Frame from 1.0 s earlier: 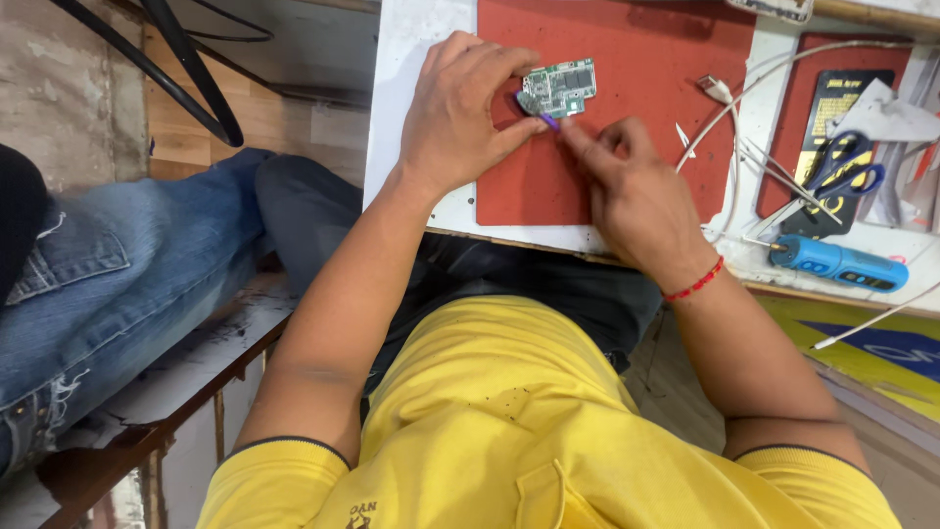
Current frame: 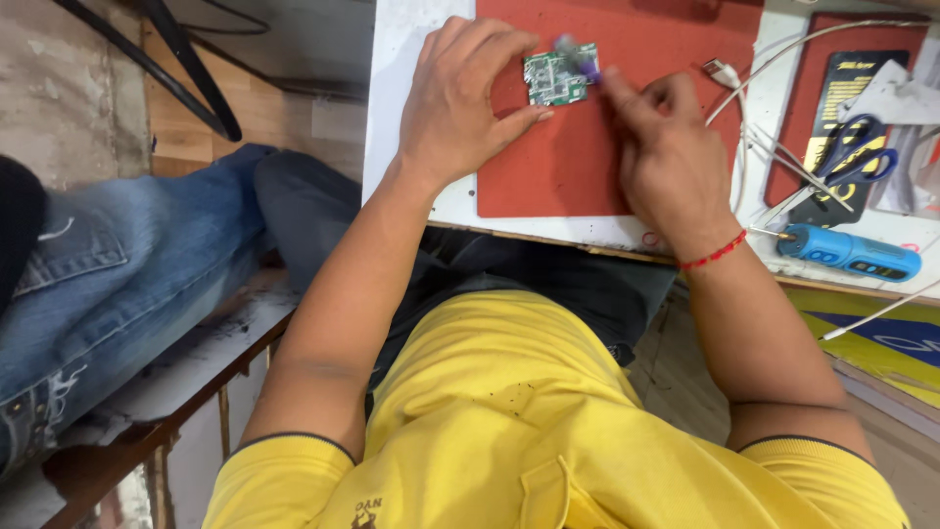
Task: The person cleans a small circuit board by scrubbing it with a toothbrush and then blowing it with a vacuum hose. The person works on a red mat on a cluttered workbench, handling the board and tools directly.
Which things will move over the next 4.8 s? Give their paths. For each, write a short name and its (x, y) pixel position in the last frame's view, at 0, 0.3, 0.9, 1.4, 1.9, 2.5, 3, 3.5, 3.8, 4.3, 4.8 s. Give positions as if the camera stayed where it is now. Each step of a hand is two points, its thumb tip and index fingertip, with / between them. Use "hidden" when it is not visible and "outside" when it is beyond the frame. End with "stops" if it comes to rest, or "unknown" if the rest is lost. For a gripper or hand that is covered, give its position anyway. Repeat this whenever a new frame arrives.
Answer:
purple toothbrush: (590, 71) (571, 112) (591, 76) (560, 115) (571, 123) (583, 132) (588, 75) (565, 94) (620, 66) (578, 90) (559, 105)
small green circuit board: (560, 75) (560, 75) (558, 82) (560, 78) (568, 74) (568, 74) (568, 74) (568, 74) (591, 54) stops
left hand: (544, 118)/(531, 48) (542, 122)/(529, 55) (542, 121)/(530, 56) (541, 122)/(528, 56) (623, 174)/(604, 134) (546, 121)/(474, 54) (631, 282)/(599, 213) (566, 128)/(540, 52) (553, 112)/(540, 55) stops
right hand: (620, 144)/(589, 95) (618, 159)/(594, 104) (623, 148)/(592, 92) (609, 155)/(582, 106) (591, 158)/(577, 124) (601, 169)/(589, 132) (607, 128)/(598, 88) (594, 150)/(575, 100) (628, 139)/(606, 86) (621, 154)/(588, 98) (619, 147)/(588, 95)

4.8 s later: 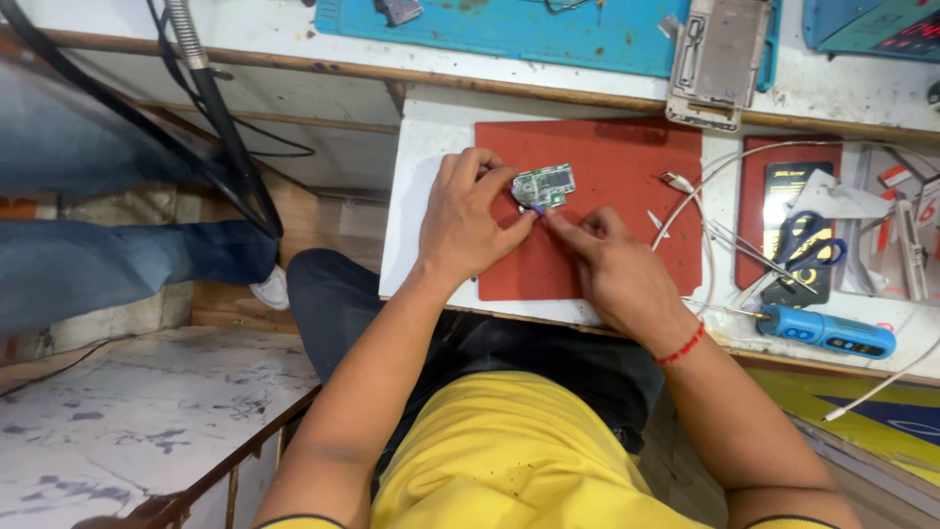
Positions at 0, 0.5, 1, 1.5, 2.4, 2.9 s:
purple toothbrush: (538, 209) (571, 204) (564, 174) (575, 176) (568, 192) (578, 174)
right hand: (592, 241)/(561, 201) (610, 250)/(584, 205) (588, 231)/(561, 190) (592, 233)/(569, 195) (602, 245)/(575, 202) (607, 226)/(582, 184)

